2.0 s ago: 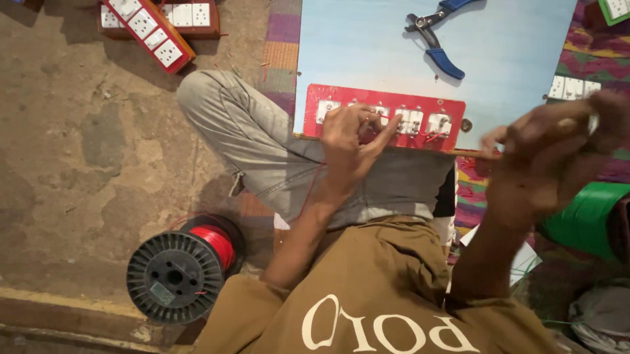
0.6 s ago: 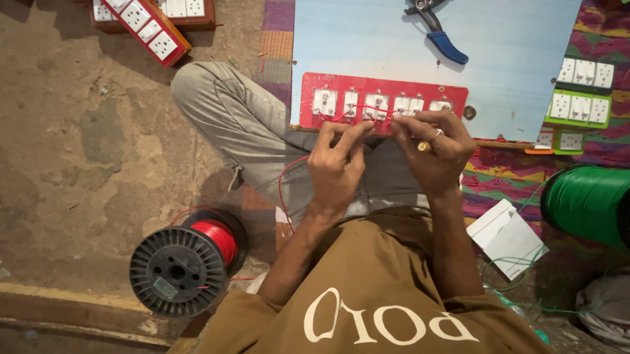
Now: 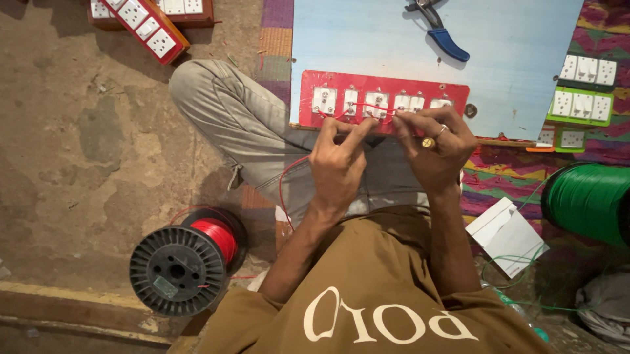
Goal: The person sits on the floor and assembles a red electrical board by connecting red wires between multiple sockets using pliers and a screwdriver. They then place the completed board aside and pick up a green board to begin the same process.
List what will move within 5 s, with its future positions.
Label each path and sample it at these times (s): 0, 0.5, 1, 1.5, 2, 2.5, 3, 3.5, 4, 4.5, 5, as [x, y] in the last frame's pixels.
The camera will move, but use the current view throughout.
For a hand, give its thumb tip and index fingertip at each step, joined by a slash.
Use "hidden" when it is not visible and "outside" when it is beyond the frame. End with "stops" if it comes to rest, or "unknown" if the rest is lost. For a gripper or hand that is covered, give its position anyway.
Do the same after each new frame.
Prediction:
red socket board panel: [384, 103] [383, 105] [383, 106] [383, 107] [381, 115] [380, 115] [385, 108] [381, 115] [397, 116] stops
blue-handled pliers: [431, 12] [431, 12] [431, 12] [431, 12] [431, 12] [431, 12] [431, 12] [449, 2] [375, 155] [359, 167] [386, 164]
yellow-handled screwdriver: [428, 144] [423, 140] [447, 118] [420, 123] [410, 130] [411, 130] [427, 125] [403, 85] stops
long red wire: [283, 179] [381, 111] [292, 182] [290, 185] [288, 191] [288, 194] [287, 191] [251, 174] [342, 129] [340, 143] [284, 214]
left hand: [359, 142]/[373, 116] [366, 131]/[379, 109] [390, 127]/[372, 111] [384, 127]/[377, 114] [375, 140]/[384, 118] [371, 138]/[383, 117] [380, 135]/[381, 113] [326, 127]/[322, 115] [340, 131]/[335, 120] [342, 139]/[337, 130] [358, 152]/[331, 163]
right hand: [397, 118]/[404, 112] [395, 118]/[401, 109] [455, 106]/[472, 91] [418, 119]/[433, 115] [415, 135]/[409, 116] [416, 142]/[408, 115] [435, 123]/[451, 111] [435, 38]/outside [390, 167]/[370, 161] [347, 176]/[352, 155] [373, 183]/[370, 162]

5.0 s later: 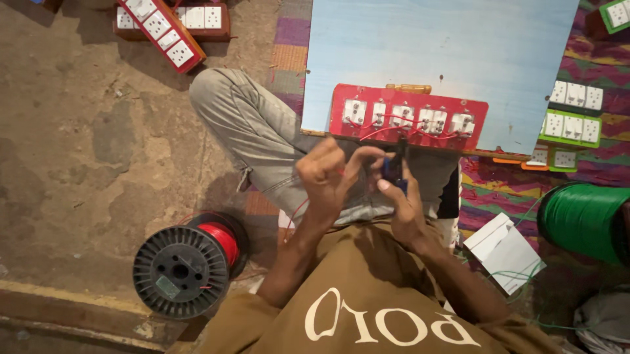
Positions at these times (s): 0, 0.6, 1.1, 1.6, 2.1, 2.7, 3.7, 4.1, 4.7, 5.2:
blue-handled pliers: [397, 165] [437, 154] [466, 136] [434, 41] stops
yellow-handled screwdriver: [415, 88] [415, 88] [415, 88] [401, 86] [393, 109] [385, 124] [455, 124] [398, 157] [390, 144] [392, 145]
long red wire: [298, 209] hidden hidden hidden hidden hidden hidden [354, 143] [359, 126] [360, 126]
left hand: [370, 153]/[345, 162] [404, 134]/[402, 121] [422, 151]/[391, 126] [370, 127]/[355, 114] [366, 125]/[356, 115] [362, 128]/[356, 117] [375, 112]/[350, 112] [332, 129]/[335, 123] [339, 140]/[350, 122] [341, 146]/[352, 121]
right hand: [382, 185]/[379, 166] [428, 168]/[445, 137] [442, 141]/[469, 117] [418, 83]/[430, 68] [392, 102]/[399, 90] [366, 125]/[394, 108] [425, 129]/[431, 110] [375, 134]/[379, 127] [369, 127]/[374, 118] [367, 127]/[373, 117]

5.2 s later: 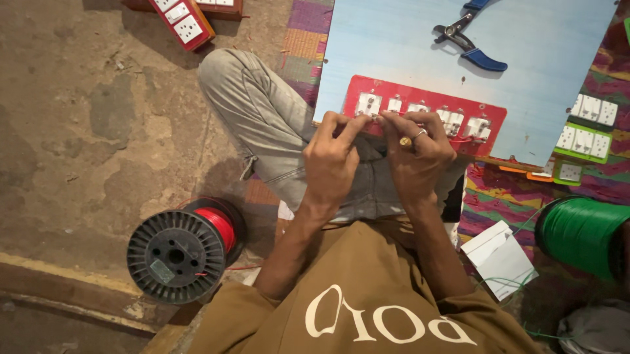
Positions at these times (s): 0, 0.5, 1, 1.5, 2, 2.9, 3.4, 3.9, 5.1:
yellow-handled screwdriver: [406, 143] [409, 134] [414, 113] [398, 121] [407, 128] [406, 130] [471, 121] hidden hidden
long red wire: [374, 120] [299, 182] [304, 170] [308, 173] [309, 176] [307, 188] [361, 124] [401, 194] [290, 215]
left hand: [352, 141]/[366, 115] [362, 126]/[375, 108] [378, 123]/[377, 109] [368, 126]/[380, 107] [367, 130]/[380, 109] [373, 128]/[384, 110] [367, 135]/[360, 113] [394, 135]/[401, 137] [136, 245]/[103, 229]
right hand: [380, 121]/[389, 112] [382, 122]/[392, 110] [429, 113]/[450, 86] [401, 120]/[406, 109] [399, 126]/[399, 112] [406, 134]/[403, 110] [476, 131]/[488, 119] [370, 242]/[370, 250] [288, 208]/[283, 235]

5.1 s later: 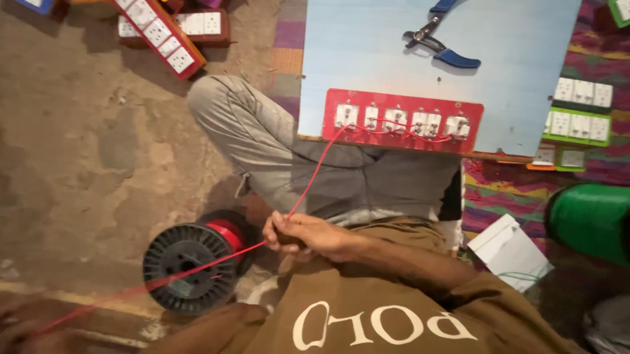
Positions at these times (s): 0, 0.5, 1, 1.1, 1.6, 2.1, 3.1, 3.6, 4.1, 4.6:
blue-handled pliers: [429, 38] [429, 38] [429, 38] [429, 38] [429, 38] [507, 55] [468, 188] [456, 171] [439, 82] [413, 35]
yellow-handled screwdriver: hidden hidden [452, 173] [465, 174] [396, 95] [396, 95] [396, 95] [396, 95] [396, 95] [470, 65]
long red wire: [285, 221] [290, 212] [292, 205] [283, 155] [296, 192] [297, 191] [269, 190] stops
short red wire lead: hidden hidden hidden hidden hidden hidden [374, 78] [373, 81] [352, 59] [383, 74]
right hand: [278, 212]/[276, 238] [420, 138]/[401, 162] [444, 166]/[433, 170] [443, 166]/[433, 167] [407, 33]/[402, 28] [514, 53]/[506, 45] [443, 184]/[450, 174] [439, 161]/[456, 157] [421, 98]/[446, 74] [462, 68]/[463, 66]

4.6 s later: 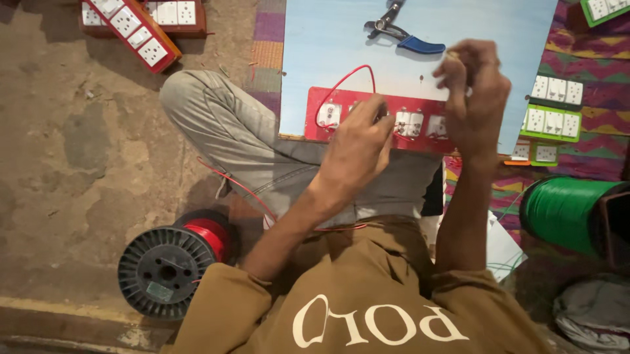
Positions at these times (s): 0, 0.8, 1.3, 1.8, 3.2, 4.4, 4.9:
red socket board panel: [382, 120] [381, 114] [384, 112] [388, 113] [385, 112] [363, 237] [380, 251]
yellow-handled screwdriver: [453, 57] [451, 75] [474, 73] [438, 117] [420, 122] [389, 95] [389, 95]
short red wire lead: [364, 67] [366, 59] [365, 57] [361, 56] [367, 55] [418, 256] [393, 298]
left hand: [391, 135]/[391, 127] [387, 132]/[392, 115] [397, 124]/[406, 108] [399, 128]/[404, 108] [417, 130]/[405, 99] [281, 178]/[391, 210] [287, 196]/[399, 186]
right hand: [445, 59]/[446, 57] [453, 73]/[448, 73] [470, 81]/[471, 70] [453, 124]/[474, 118] [437, 135]/[439, 117] [460, 306]/[452, 294] outside

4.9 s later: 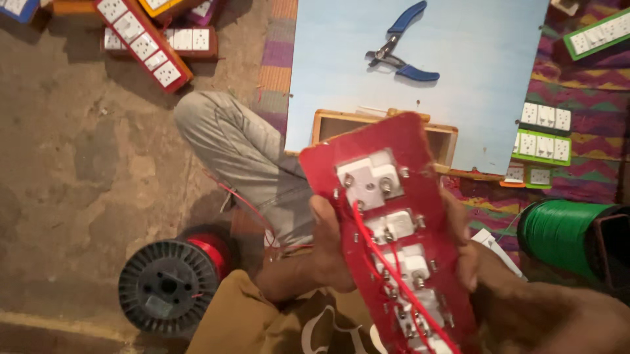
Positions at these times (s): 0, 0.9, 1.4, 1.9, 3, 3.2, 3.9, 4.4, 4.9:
red socket board panel: [396, 251] [393, 221] [395, 208] [410, 162] [438, 105] [434, 105] [416, 110] [406, 127] [392, 138]
short red wire lead: [408, 293] [423, 268] [401, 269] [409, 260] [399, 113] [397, 115] [370, 113] [379, 144] [388, 175]
left hand: [309, 198]/[412, 194] [317, 173]/[393, 160] [329, 169]/[399, 165] [320, 133]/[414, 118] [408, 137]/[394, 140] [404, 139]/[392, 141] [383, 141]/[375, 135] [389, 167]/[373, 169] [386, 184]/[382, 180]
right hand: [519, 353]/[499, 346] [461, 255]/[445, 234] [409, 169]/[420, 138] [420, 172]/[455, 132] [436, 152]/[472, 120] [436, 151]/[468, 117] [429, 154]/[449, 116] [418, 171]/[437, 123] [418, 181]/[417, 130]

